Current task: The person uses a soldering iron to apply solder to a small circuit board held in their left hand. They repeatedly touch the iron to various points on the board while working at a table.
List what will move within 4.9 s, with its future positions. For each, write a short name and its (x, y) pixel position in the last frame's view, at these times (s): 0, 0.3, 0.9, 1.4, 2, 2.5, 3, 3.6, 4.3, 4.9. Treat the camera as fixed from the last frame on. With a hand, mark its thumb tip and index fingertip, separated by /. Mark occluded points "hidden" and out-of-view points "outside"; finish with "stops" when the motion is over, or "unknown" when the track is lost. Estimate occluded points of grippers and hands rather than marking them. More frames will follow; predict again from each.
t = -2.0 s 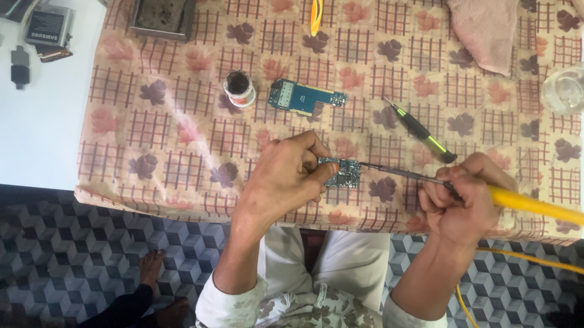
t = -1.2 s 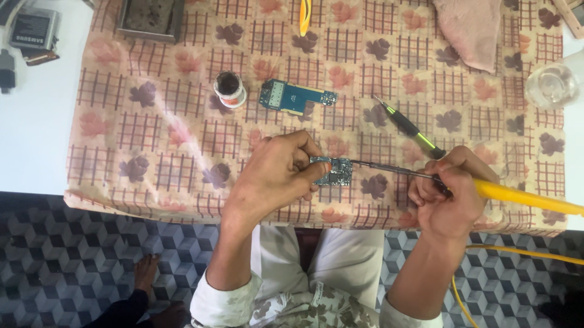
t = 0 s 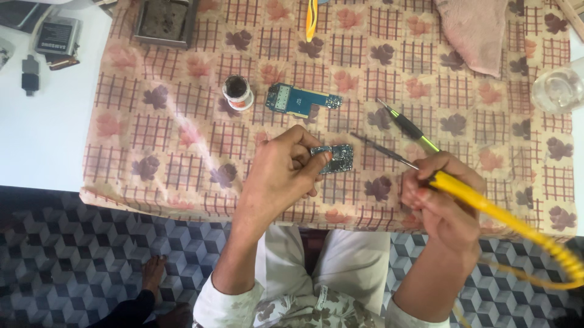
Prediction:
yellow soldering iron: (458, 190) (455, 193) (477, 206) (474, 209) (475, 208) (480, 212) (484, 216) (481, 213) (466, 210) (462, 216)
left hand: (326, 155)/(318, 154) (327, 155)/(319, 152) (328, 156)/(319, 152) (328, 157)/(320, 154) (329, 158)/(320, 154) (313, 146)/(320, 152) (321, 157)/(313, 167) (322, 161)/(322, 130) (330, 163)/(329, 139) (334, 166)/(330, 139)
right hand: (434, 189)/(425, 179) (442, 173)/(428, 162) (456, 179)/(451, 187) (452, 185)/(449, 195) (456, 186)/(448, 191) (465, 187)/(449, 195) (468, 193)/(462, 200) (464, 189)/(454, 196) (452, 188)/(441, 192) (443, 190)/(444, 193)

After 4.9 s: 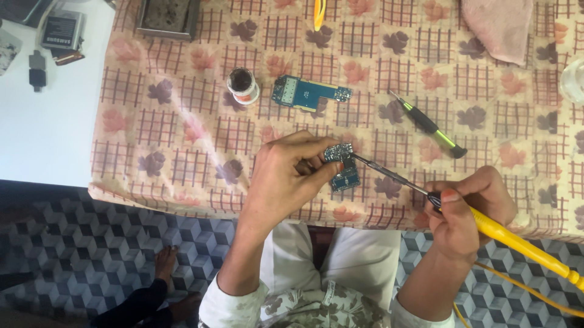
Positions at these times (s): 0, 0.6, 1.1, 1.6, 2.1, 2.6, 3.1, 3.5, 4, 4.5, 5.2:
yellow soldering iron: (477, 220) (476, 221) (472, 220) (469, 232) (483, 229) (483, 228) (449, 246) (416, 256) (431, 247) (468, 214) (502, 198)
right hand: (456, 191)/(457, 194) (452, 192)/(454, 197) (449, 194)/(451, 199) (456, 217)/(446, 196) (466, 199)/(449, 206) (465, 197)/(448, 203) (433, 206)/(420, 208) (385, 212)/(390, 204) (402, 210)/(402, 197) (447, 184)/(427, 180) (485, 172)/(462, 187)

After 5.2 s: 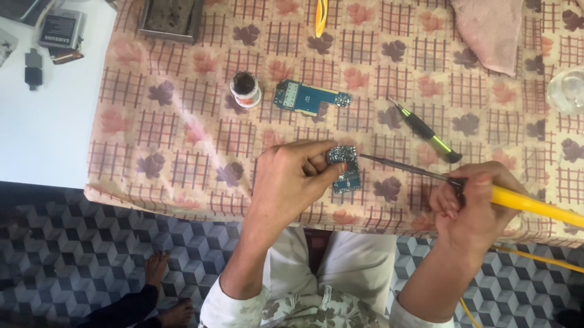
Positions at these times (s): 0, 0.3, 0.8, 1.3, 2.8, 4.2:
yellow soldering iron: (495, 195) (492, 202) (500, 205) (491, 205) (492, 209) (485, 210)
left hand: (341, 168)/(337, 145) (341, 175)/(335, 155) (344, 177)/(342, 156) (344, 178)/(344, 155) (354, 195)/(340, 140) (348, 188)/(347, 150)
right hand: (480, 170)/(457, 184) (482, 177)/(461, 193) (485, 175)/(468, 199) (474, 175)/(463, 196) (478, 179)/(462, 200) (464, 181)/(461, 203)

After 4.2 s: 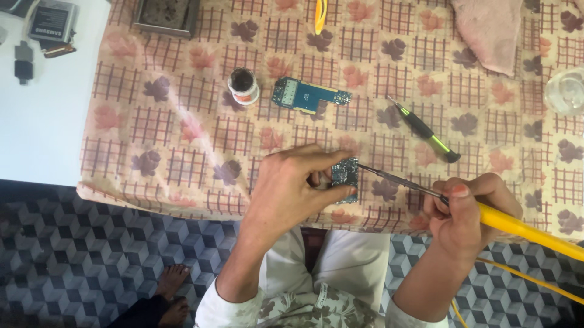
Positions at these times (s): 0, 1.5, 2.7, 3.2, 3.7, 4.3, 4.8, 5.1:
small dark blue circuit board: (345, 179) (346, 178) (346, 179) (346, 179) (345, 181) (346, 181) (344, 177) (341, 164)
yellow soldering iron: (484, 214) (485, 199) (481, 201) (483, 200) (476, 206) (482, 203) (483, 206) (491, 211)
left hand: (349, 189)/(348, 151) (348, 185)/(346, 157) (349, 187)/(349, 152) (350, 187)/(350, 156) (347, 188)/(346, 159) (349, 188)/(350, 155) (334, 181)/(350, 148) (335, 169)/(341, 137)
right hand: (463, 185)/(459, 206) (456, 172)/(460, 195) (451, 171)/(459, 197) (451, 171)/(457, 194) (444, 175)/(457, 200) (452, 172)/(457, 195) (455, 176)/(459, 196) (494, 188)/(457, 191)

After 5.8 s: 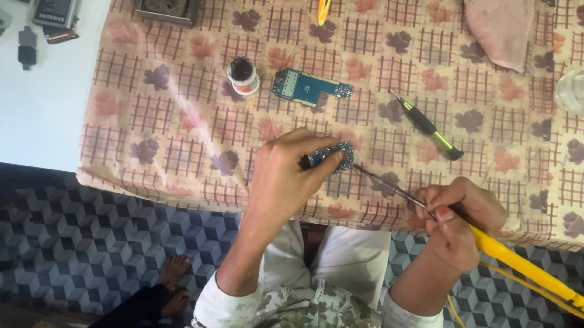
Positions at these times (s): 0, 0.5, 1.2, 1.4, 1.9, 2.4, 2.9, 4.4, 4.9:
small dark blue circuit board: (329, 154) (331, 155) (333, 156) (332, 155) (335, 157) (342, 162) (343, 162) (339, 156) (338, 158)
yellow soldering iron: (474, 236) (476, 236) (474, 236) (472, 233) (474, 235) (474, 235) (465, 231) (467, 231) (462, 219)
left hand: (339, 155)/(335, 139) (337, 155)/(335, 139) (340, 158)/(339, 140) (339, 157)/(338, 140) (340, 158)/(338, 142) (340, 156)/(343, 141) (337, 154)/(340, 143) (340, 170)/(346, 134) (342, 173)/(346, 139)
right hand: (448, 210)/(438, 211) (448, 210)/(436, 207) (441, 208)/(436, 214) (438, 205)/(435, 205) (440, 202)/(439, 206) (442, 201)/(440, 204) (432, 201)/(436, 207) (434, 204)/(435, 203) (430, 193)/(435, 196)

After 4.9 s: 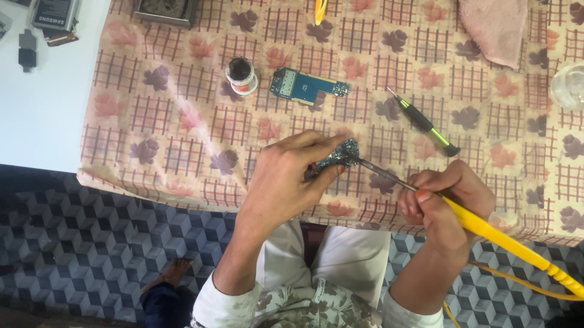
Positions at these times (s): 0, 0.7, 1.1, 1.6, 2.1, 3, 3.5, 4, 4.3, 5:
small dark blue circuit board: (336, 157) (336, 156) (337, 153) (335, 150) (327, 156) (329, 144) (331, 155) (337, 159) (342, 159) (343, 140)
yellow soldering iron: (460, 215) (461, 216) (464, 216) (474, 215) (456, 217) (445, 205) (436, 214) (471, 223) (459, 221) (475, 226)
left hand: (340, 171)/(344, 138) (341, 169)/(344, 141) (343, 170)/(338, 124) (323, 150)/(326, 119) (317, 167)/(333, 145) (319, 142)/(319, 129) (318, 148)/(312, 118) (322, 143)/(323, 136) (331, 146)/(329, 137) (340, 157)/(332, 131)
right hand: (428, 191)/(433, 193) (427, 188)/(432, 191) (431, 190)/(435, 191) (446, 186)/(446, 192) (418, 197)/(426, 195) (421, 190)/(435, 168) (400, 196)/(403, 183) (449, 196)/(432, 199) (434, 195)/(425, 197) (451, 201)/(435, 202)

